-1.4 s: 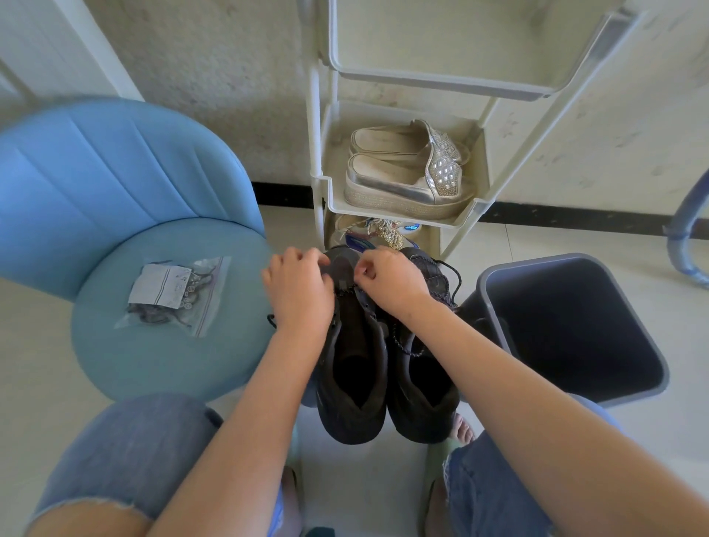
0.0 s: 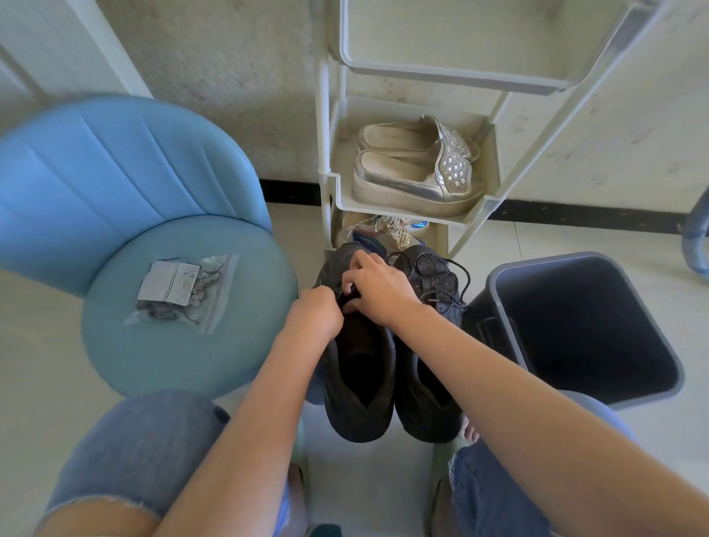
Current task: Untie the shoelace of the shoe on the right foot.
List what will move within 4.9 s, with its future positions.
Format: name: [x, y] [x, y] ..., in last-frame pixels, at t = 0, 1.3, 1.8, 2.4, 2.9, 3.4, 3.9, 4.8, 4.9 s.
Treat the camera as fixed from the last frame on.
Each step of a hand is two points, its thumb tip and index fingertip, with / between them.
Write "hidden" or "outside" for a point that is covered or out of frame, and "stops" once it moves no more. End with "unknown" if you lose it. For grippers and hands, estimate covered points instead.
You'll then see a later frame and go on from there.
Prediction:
black shoelace: [347, 292] [345, 293] [365, 282] [373, 271] [355, 281] [345, 293] [348, 282] [371, 280] [370, 282]
left hand: [328, 310]/[327, 308] [331, 313]/[328, 312] [329, 311]/[327, 312] [328, 313]/[326, 313] [335, 314]/[325, 314] [338, 317]/[329, 316] [319, 314]/[322, 310] [352, 287]/[365, 277] [355, 285]/[362, 277]
right hand: [343, 300]/[347, 287] [347, 286]/[347, 281] [377, 259]/[359, 245] [382, 242]/[377, 230] [365, 262]/[370, 256] [344, 298]/[345, 278] [353, 287]/[353, 286] [369, 309]/[387, 312] [378, 307]/[388, 307]

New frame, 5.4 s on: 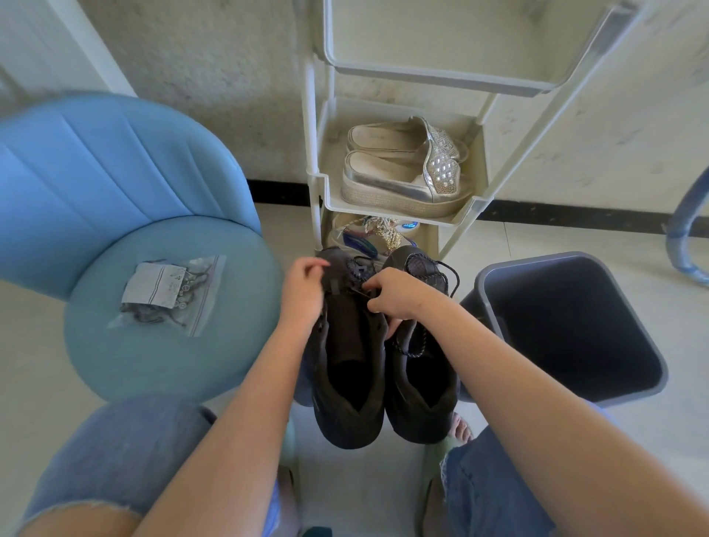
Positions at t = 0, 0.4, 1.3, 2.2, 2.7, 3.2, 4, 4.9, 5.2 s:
black shoelace: [352, 279] [361, 287] [350, 280] [314, 264] [356, 286] [344, 283] [271, 313] [369, 272] [364, 288]
left hand: [314, 266]/[327, 264] [355, 283]/[348, 284] [331, 261]/[336, 271] [284, 240]/[299, 244] [341, 274]/[334, 280] [305, 256]/[306, 249] [328, 302]/[320, 298] [307, 307]/[306, 304] [327, 302]/[316, 304]
right hand: [371, 302]/[363, 288] [368, 307]/[371, 312] [372, 305]/[383, 308] [371, 305]/[382, 306] [371, 306]/[383, 301] [365, 302]/[379, 308] [362, 274]/[365, 278] [366, 256]/[371, 262] [362, 283]/[383, 293]

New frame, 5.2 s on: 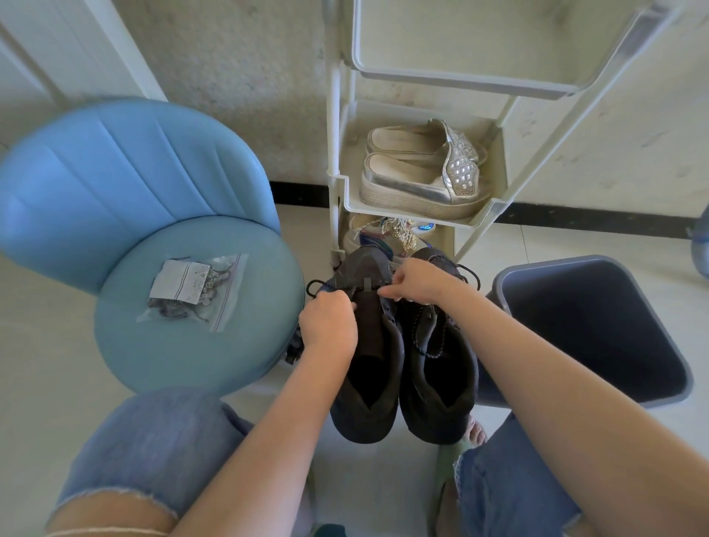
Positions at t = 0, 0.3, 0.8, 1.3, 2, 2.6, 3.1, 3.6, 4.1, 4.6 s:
black shoelace: [382, 288] [424, 241] [381, 287] [441, 231] [385, 270] [448, 227] [383, 277] [466, 224] [397, 235] [351, 289]
left hand: [345, 301]/[335, 303] [322, 311]/[334, 309] [334, 305]/[334, 307] [324, 312]/[333, 304] [328, 308]/[333, 302] [315, 308]/[326, 302] [346, 298]/[334, 300] [323, 311]/[333, 308] [328, 300]/[331, 302] [333, 294]/[333, 300]
right hand: [380, 283]/[400, 293] [447, 222]/[440, 229] [377, 290]/[400, 279] [459, 208]/[456, 215] [373, 279]/[381, 277] [447, 212]/[443, 220] [368, 286]/[388, 293] [457, 231]/[446, 232] [382, 243]/[395, 211] [357, 288]/[354, 276]

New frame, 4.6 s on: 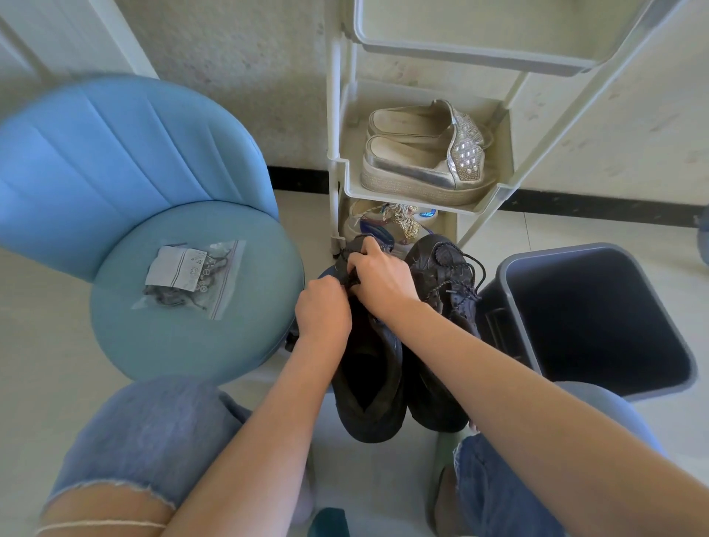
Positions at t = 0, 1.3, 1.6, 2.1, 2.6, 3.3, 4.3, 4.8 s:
black shoelace: [352, 277] [369, 277] [409, 248] [398, 253] [421, 217] [456, 300] [515, 248] [632, 223]
black shoelace: [456, 288] [456, 288] [456, 288] [456, 288] [456, 288] [466, 287] [520, 264] [636, 223]
left hand: [333, 282]/[334, 288] [337, 282]/[342, 281] [347, 281]/[347, 271] [349, 295]/[353, 266] [380, 268]/[382, 245] [451, 287]/[446, 283] [534, 193]/[559, 212] [563, 327]/[557, 340]
right hand: [359, 276]/[355, 263] [365, 287]/[361, 283] [384, 260]/[395, 258] [397, 249]/[399, 253] [405, 217]/[410, 230] [445, 322]/[432, 300] [467, 299]/[451, 250] [603, 208]/[604, 201]

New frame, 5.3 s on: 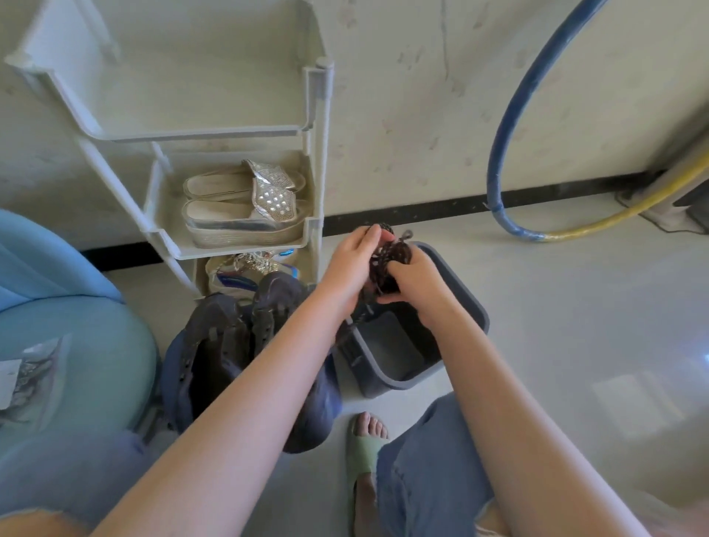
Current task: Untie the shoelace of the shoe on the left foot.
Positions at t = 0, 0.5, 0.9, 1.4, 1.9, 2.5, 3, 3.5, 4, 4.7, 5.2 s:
black shoelace: [388, 261] [404, 314] [391, 350] stops
black shoelace: [388, 261] [405, 313] [391, 350] stops
clear plastic zip bag with label: [24, 385] [24, 385] [24, 385] [24, 385] [24, 385] [21, 395] [156, 337] [261, 314] [265, 306] [262, 299] [219, 262]
bundle of gray shoelaces: [24, 390] [24, 390] [24, 390] [24, 390] [24, 390] [5, 421] [157, 363] [265, 321] [268, 320] [269, 305] [260, 345]
left hand: [378, 227]/[393, 239] [403, 288]/[404, 299] [393, 296]/[393, 306] [255, 293]/[268, 292] [37, 389]/[49, 363] [63, 372]/[69, 369] [146, 324]/[152, 314] [255, 284]/[257, 278] [226, 262]/[237, 250] [222, 286]/[236, 287] [156, 265]/[168, 256]
right hand: [391, 262]/[385, 247] [408, 303]/[408, 302] [402, 298]/[397, 298] [278, 295]/[276, 301] [101, 361]/[108, 368] [73, 368]/[94, 375] [143, 312]/[159, 313] [295, 308]/[248, 300] [272, 301]/[266, 306] [259, 309]/[252, 293] [276, 364]/[260, 313]

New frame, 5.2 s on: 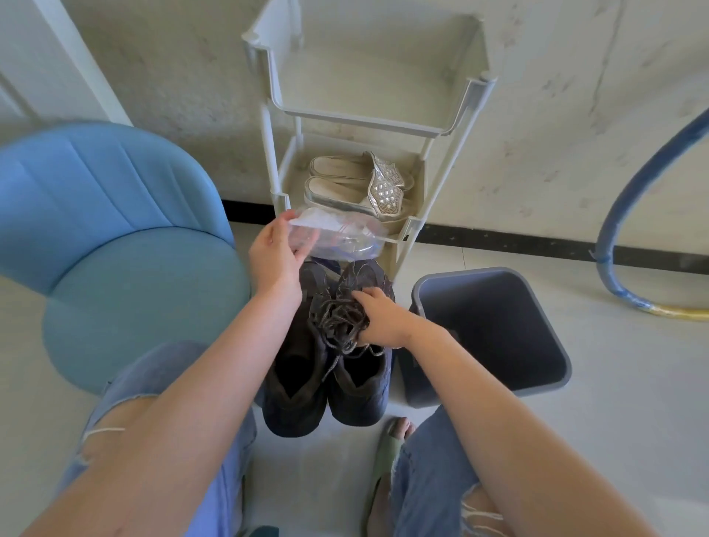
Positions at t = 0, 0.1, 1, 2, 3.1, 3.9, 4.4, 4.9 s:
clear plastic zip bag with label: [336, 234] [350, 243] [458, 304] hidden hidden hidden hidden hidden
bundle of gray shoelaces: [341, 318] [339, 315] [371, 335] [356, 337] [340, 278] [346, 324] [355, 326] [321, 276]
left hand: [291, 221]/[304, 216] [306, 226]/[318, 223] [389, 301]/[389, 299] [366, 323]/[358, 310] [283, 229]/[290, 212] [304, 348]/[291, 340] [323, 303]/[335, 266] [279, 221]/[291, 228]
right hand: [356, 338]/[351, 290] [357, 336]/[351, 277] [496, 298]/[495, 305] [370, 336]/[368, 321] [422, 257]/[414, 264] [351, 292]/[352, 274] [357, 316]/[355, 310] [412, 243]/[404, 244]

